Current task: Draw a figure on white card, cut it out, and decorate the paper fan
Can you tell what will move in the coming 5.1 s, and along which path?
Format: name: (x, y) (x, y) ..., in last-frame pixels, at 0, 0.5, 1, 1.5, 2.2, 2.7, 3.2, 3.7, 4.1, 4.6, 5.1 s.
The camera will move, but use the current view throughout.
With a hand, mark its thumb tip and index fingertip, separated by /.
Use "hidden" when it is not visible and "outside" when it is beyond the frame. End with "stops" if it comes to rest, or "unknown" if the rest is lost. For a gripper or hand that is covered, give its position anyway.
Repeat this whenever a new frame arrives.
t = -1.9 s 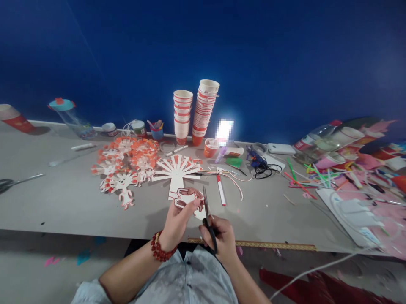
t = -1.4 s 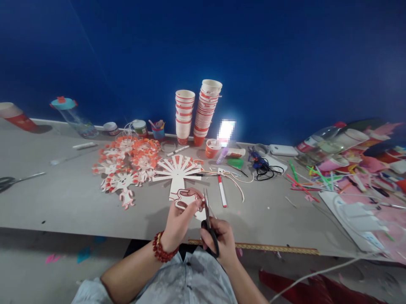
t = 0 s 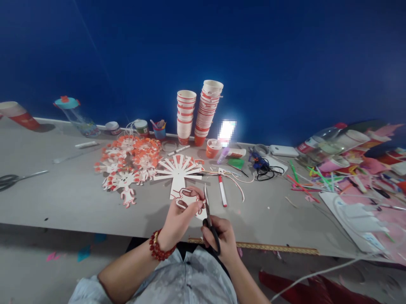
black-handled scissors: (209, 220) (210, 218) (216, 205) (217, 203) (216, 207) (220, 200) (215, 198) (210, 205) (217, 206) (207, 217) (211, 206)
white card figure with red outline: (190, 200) (191, 198) (192, 197) (196, 200) (194, 202) (193, 204) (194, 207) (191, 214) stops
left hand: (202, 200)/(202, 199) (203, 199)/(202, 197) (200, 195)/(198, 197) (203, 208)/(203, 208) (189, 198)/(190, 207) (193, 203)/(192, 208) (194, 206)/(194, 211) (197, 201)/(194, 205) (198, 202)/(194, 205) (196, 200)/(192, 204) (181, 193)/(190, 203)
right hand: (198, 228)/(209, 238) (198, 226)/(211, 237) (207, 207)/(209, 216) (203, 207)/(206, 211) (201, 210)/(202, 214) (205, 203)/(206, 202) (199, 204)/(203, 201) (197, 212)/(199, 208) (200, 213)/(203, 211) (197, 222)/(197, 222) (197, 212)/(201, 214)

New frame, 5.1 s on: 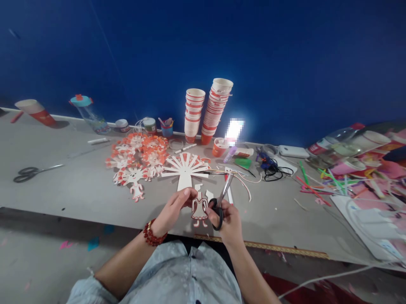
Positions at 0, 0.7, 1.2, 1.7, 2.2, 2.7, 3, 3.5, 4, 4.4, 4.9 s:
black-handled scissors: (219, 203) (220, 203) (213, 215) (208, 219) stops
left hand: (190, 189)/(199, 200) (205, 205)/(206, 206) (205, 198)/(202, 198) (204, 197)/(201, 198) (204, 197)/(201, 197) (205, 197)/(202, 197) (205, 197)/(202, 197) (205, 197)/(202, 197) (205, 196)/(202, 197) (205, 196)/(202, 197) (202, 195)/(202, 196)
right hand: (205, 209)/(209, 211) (205, 208)/(208, 211) (204, 222)/(207, 226) (199, 228)/(206, 232) (201, 227)/(208, 231) (201, 226)/(208, 231) (201, 225)/(210, 231) stops

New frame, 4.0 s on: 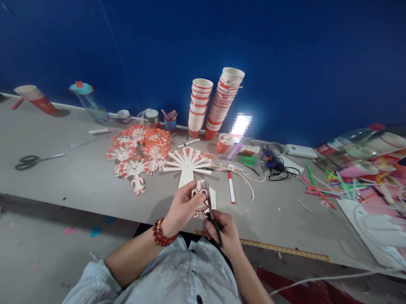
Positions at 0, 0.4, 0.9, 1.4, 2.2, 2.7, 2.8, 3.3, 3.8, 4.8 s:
black-handled scissors: (211, 215) (210, 214) (210, 215) (210, 215) (210, 215) (211, 215) (211, 215) (212, 215) (214, 215) (224, 210)
right hand: (203, 220)/(212, 231) (203, 220)/(212, 230) (201, 221)/(211, 231) (200, 222)/(209, 230) (201, 223)/(211, 233) (205, 221)/(213, 234) (205, 221)/(213, 235) (206, 221)/(219, 235) (208, 222)/(223, 234) (215, 217)/(213, 221)

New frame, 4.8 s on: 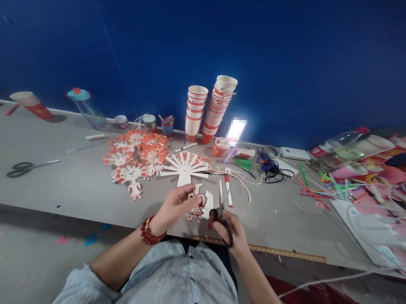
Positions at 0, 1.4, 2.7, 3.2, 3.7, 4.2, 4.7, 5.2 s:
black-handled scissors: (221, 214) (221, 205) (220, 206) (208, 219) (210, 222) (215, 222) (210, 221) (210, 220)
right hand: (212, 221)/(211, 226) (207, 211)/(209, 214) (206, 211)/(208, 215) (199, 228)/(204, 232) (203, 231)/(203, 235) (210, 233)/(210, 238) (200, 230)/(204, 231) (201, 228)/(206, 230)

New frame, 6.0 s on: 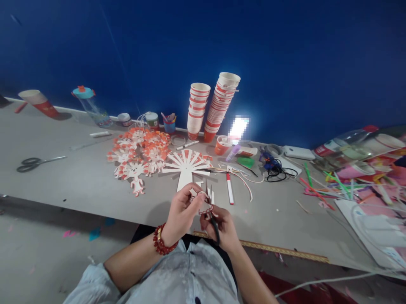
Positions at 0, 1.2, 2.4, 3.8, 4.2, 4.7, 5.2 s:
white card figure with red outline: (205, 205) (208, 207) (209, 208) (210, 209) (214, 211) stops
left hand: (204, 193)/(202, 199) (205, 194)/(203, 200) (205, 195)/(202, 201) (205, 195)/(202, 202) (206, 199)/(202, 206) (206, 201)/(203, 208) (207, 201)/(204, 210)

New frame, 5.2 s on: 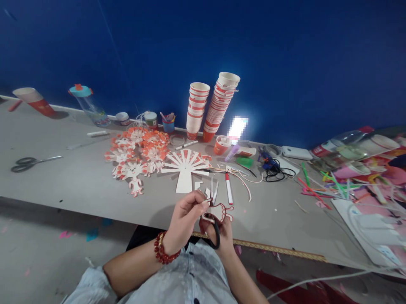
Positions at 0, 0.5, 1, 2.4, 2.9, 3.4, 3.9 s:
black-handled scissors: (212, 215) (212, 215) (211, 215) (211, 216) (229, 208) (219, 214) (220, 207)
white card figure with red outline: (217, 212) (217, 211) (213, 211) (212, 212) (210, 220) (203, 228) (200, 218)
left hand: (207, 202)/(204, 212) (206, 203)/(203, 211) (205, 201)/(201, 209) (203, 201)/(201, 208) (209, 207)/(205, 214) (206, 217)/(206, 220) (209, 205)/(205, 211)
right hand: (200, 219)/(206, 224) (201, 217)/(205, 222) (199, 221)/(206, 226) (199, 224)/(207, 231) (219, 213)/(216, 215) (207, 220)/(212, 222) (208, 212)/(211, 214)

